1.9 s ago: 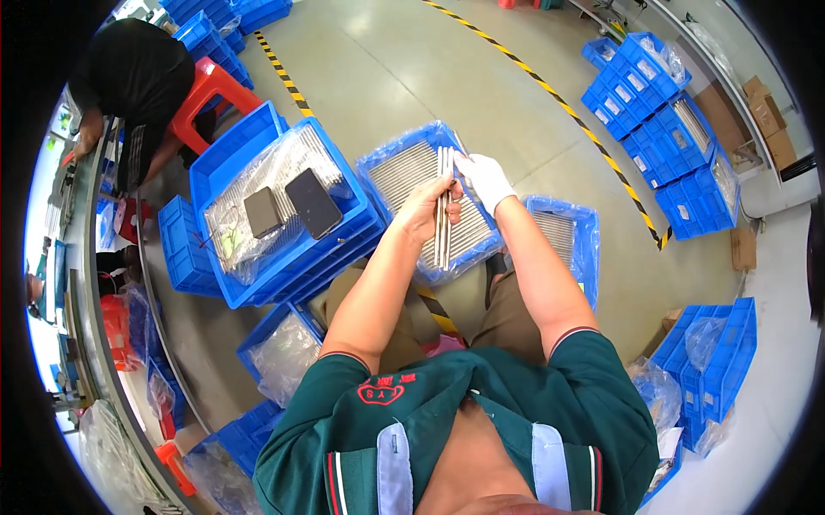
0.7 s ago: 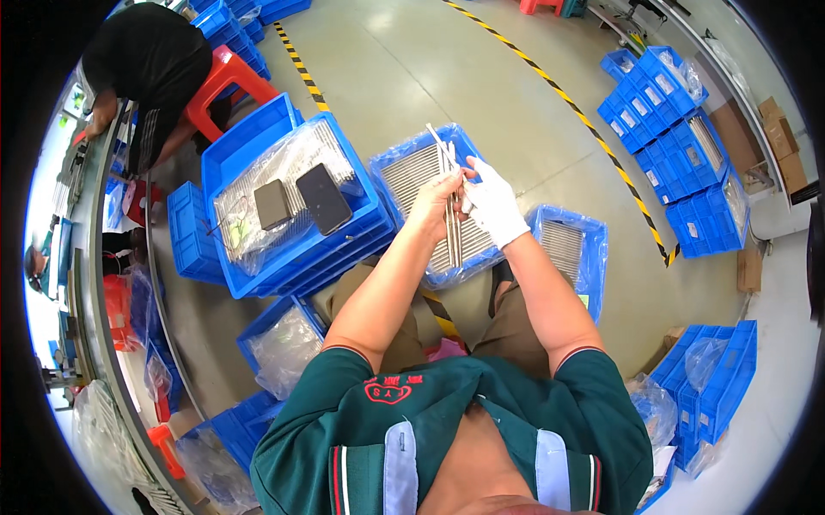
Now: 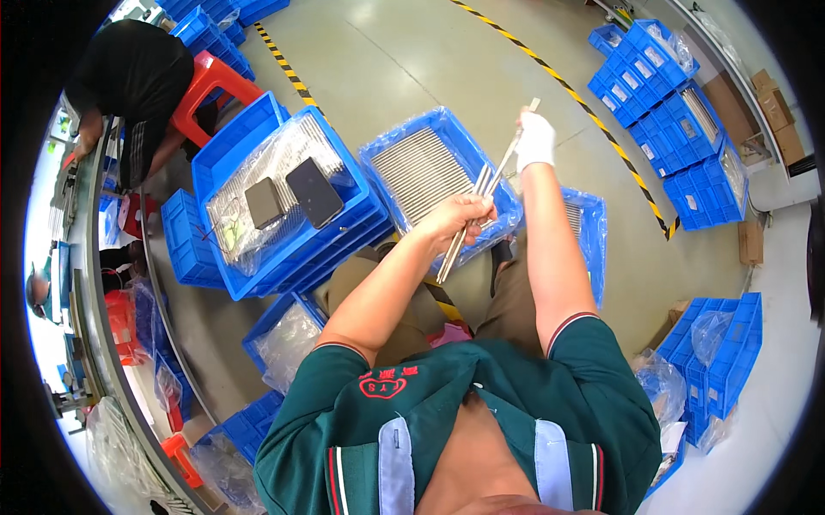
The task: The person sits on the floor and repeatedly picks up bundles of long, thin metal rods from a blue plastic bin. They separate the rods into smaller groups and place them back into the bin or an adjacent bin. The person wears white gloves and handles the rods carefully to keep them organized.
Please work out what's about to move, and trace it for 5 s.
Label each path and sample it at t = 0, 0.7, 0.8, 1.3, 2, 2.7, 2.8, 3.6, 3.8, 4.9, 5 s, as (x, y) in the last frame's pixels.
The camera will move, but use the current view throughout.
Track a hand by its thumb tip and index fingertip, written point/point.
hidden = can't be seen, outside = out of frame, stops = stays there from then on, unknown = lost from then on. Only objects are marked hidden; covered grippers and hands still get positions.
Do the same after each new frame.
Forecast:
bundle of thin metal rods: (465, 223) (453, 195) (449, 193) (449, 160) (470, 186) (429, 198) (426, 198) (424, 197) (424, 197) hidden hidden
left hand: (487, 198)/(489, 212) (452, 166)/(463, 176) (448, 163)/(460, 171) (455, 149)/(470, 159) (474, 183)/(476, 191) (519, 259)/(510, 254) (519, 260)/(510, 255) (517, 262)/(508, 257) (516, 261)/(509, 256) (523, 259)/(517, 254) (520, 255)/(515, 250)
right hand: (517, 113)/(511, 123) (460, 157)/(466, 169) (459, 152)/(463, 165) (455, 198)/(455, 210) (489, 193)/(495, 187) (447, 206)/(449, 188) (445, 205)/(444, 187) (432, 192)/(430, 192) (431, 191)/(429, 191) (466, 173)/(463, 163) (462, 177)/(460, 166)

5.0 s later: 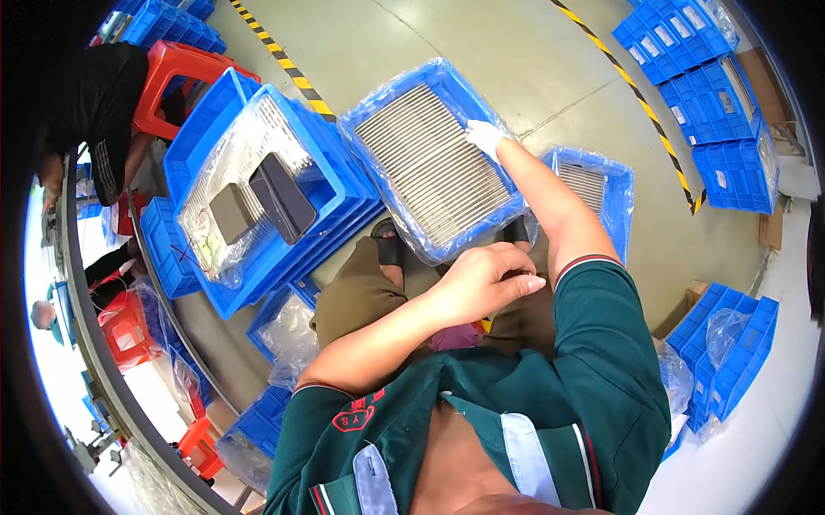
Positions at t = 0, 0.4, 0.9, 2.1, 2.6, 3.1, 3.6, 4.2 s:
bundle of thin metal rods: hidden hidden hidden (556, 242) (579, 257) (574, 255) (602, 211) (454, 100)
left hand: (537, 286)/(531, 272) (525, 275)/(520, 269) (509, 260)/(503, 260) (505, 249)/(498, 254) (510, 252)/(502, 251) (500, 251)/(493, 248) (421, 154)/(431, 164) (319, 129)/(345, 136)
right hand: (465, 138)/(463, 124) (484, 115)/(479, 111) (604, 253)/(607, 245) (573, 259)/(570, 257) (594, 265)/(593, 264) (585, 264)/(585, 263) (597, 235)/(591, 248) (468, 157)/(469, 165)

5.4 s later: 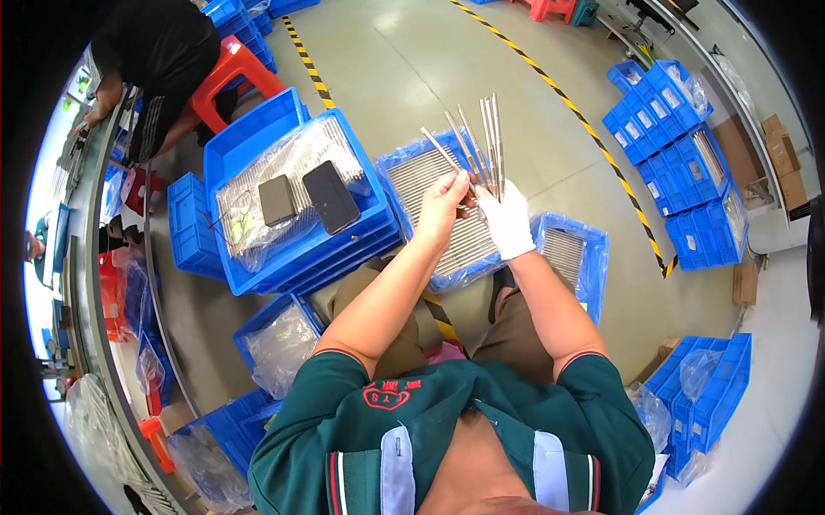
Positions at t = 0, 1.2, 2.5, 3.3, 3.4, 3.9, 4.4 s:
bundle of thin metal rods: (482, 157) (553, 144) (461, 171) (481, 166) (483, 166) (508, 166) (569, 160)
left hand: (465, 175)/(475, 183) (502, 230)/(503, 250) (400, 139)/(419, 144) (468, 176)/(476, 186) (474, 180)/(481, 196) (493, 205)/(492, 220) (491, 222)/(489, 243)
right hand: (480, 190)/(481, 188) (528, 152)/(532, 162) (472, 202)/(473, 206) (482, 191)/(487, 189) (482, 188)/(489, 188) (497, 165)/(496, 172) (552, 148)/(549, 159)

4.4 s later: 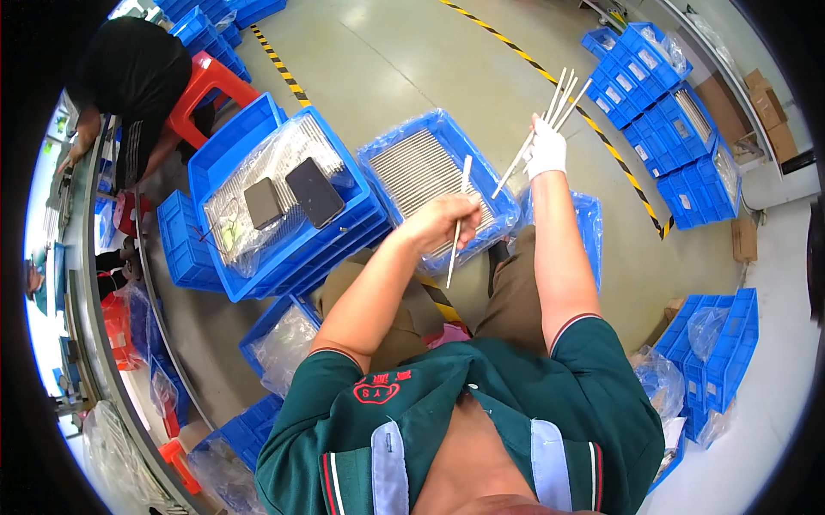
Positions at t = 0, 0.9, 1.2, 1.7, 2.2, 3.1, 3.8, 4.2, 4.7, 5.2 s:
bundle of thin metal rods: (547, 126) (456, 150) (441, 151) (445, 157) (447, 158) (480, 155) (460, 207) (461, 190) (429, 175) (414, 164)
left hand: (475, 197)/(475, 218) (426, 150)/(436, 162) (381, 128)/(397, 135) (424, 140)/(436, 144) (428, 146)/(440, 154) (476, 182)/(474, 194) (470, 186)/(467, 204) (464, 171)/(464, 193) (426, 146)/(434, 158) (392, 129)/(408, 135)
right hand: (529, 118)/(528, 129) (469, 154)/(470, 161) (465, 171)/(467, 180) (461, 171)/(464, 177) (459, 167)/(466, 169) (476, 136)/(477, 144) (547, 119)/(541, 127) (456, 153)/(461, 162) (470, 155)/(469, 165) (466, 176)/(463, 178)

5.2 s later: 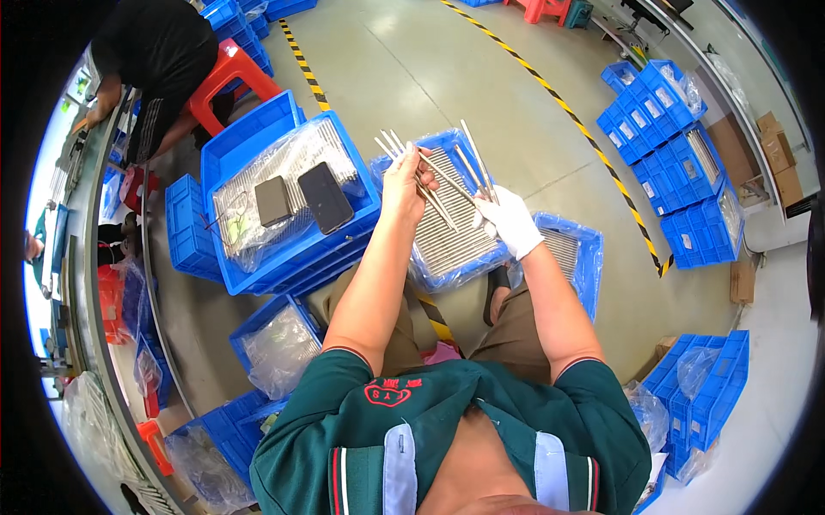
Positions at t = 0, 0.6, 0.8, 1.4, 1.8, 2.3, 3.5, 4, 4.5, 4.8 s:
bundle of thin metal rods: (428, 183) (444, 187) (445, 186) (459, 188) (477, 220) (472, 219) (456, 206) (452, 210) (450, 207) (473, 226)
left hand: (411, 146)/(425, 153) (452, 166)/(460, 173) (448, 166)/(456, 175) (468, 182)/(475, 196) (491, 217)/(487, 231) (476, 195)/(483, 208) (466, 182)/(474, 189) (461, 185)/(467, 192) (458, 184)/(465, 193) (487, 204)/(491, 220)
right hand: (477, 200)/(474, 202) (476, 194)/(482, 195) (472, 196)/(477, 198) (477, 182)/(477, 191) (484, 169)/(489, 180) (492, 168)/(492, 179) (473, 188)/(471, 182) (469, 192)/(468, 183) (480, 176)/(482, 178) (487, 166)/(485, 179)

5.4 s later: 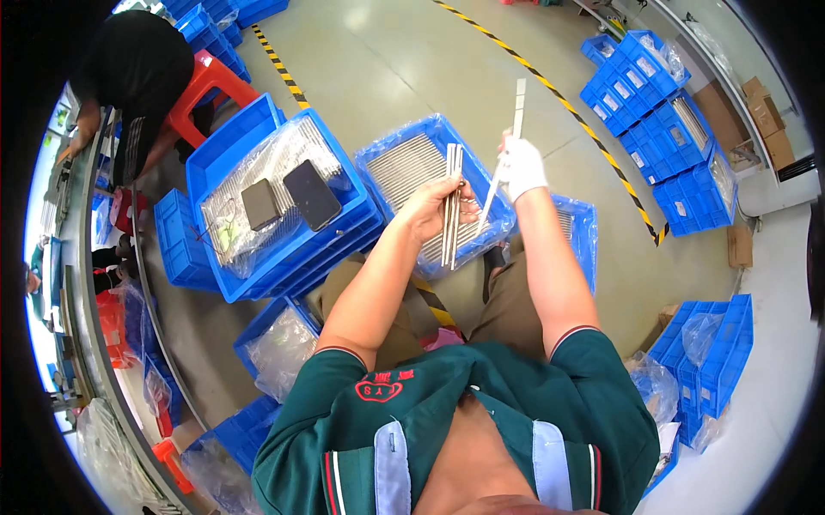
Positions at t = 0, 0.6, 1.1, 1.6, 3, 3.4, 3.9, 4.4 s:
bundle of thin metal rods: (452, 205) (437, 191) (399, 167) (422, 179) (460, 215) (454, 198) (427, 174) (462, 147)
left hand: (455, 175)/(465, 192) (437, 158)/(446, 167) (381, 131)/(399, 137) (416, 145)/(432, 150) (469, 188)/(474, 198) (450, 171)/(460, 185) (425, 153)/(437, 161) (443, 155)/(454, 162)
right hand: (509, 130)/(506, 143) (468, 158)/(461, 164) (465, 188)/(452, 177) (460, 186)/(451, 164) (519, 131)/(512, 144) (463, 167)/(464, 177) (450, 180)/(443, 190) (467, 186)/(476, 199)

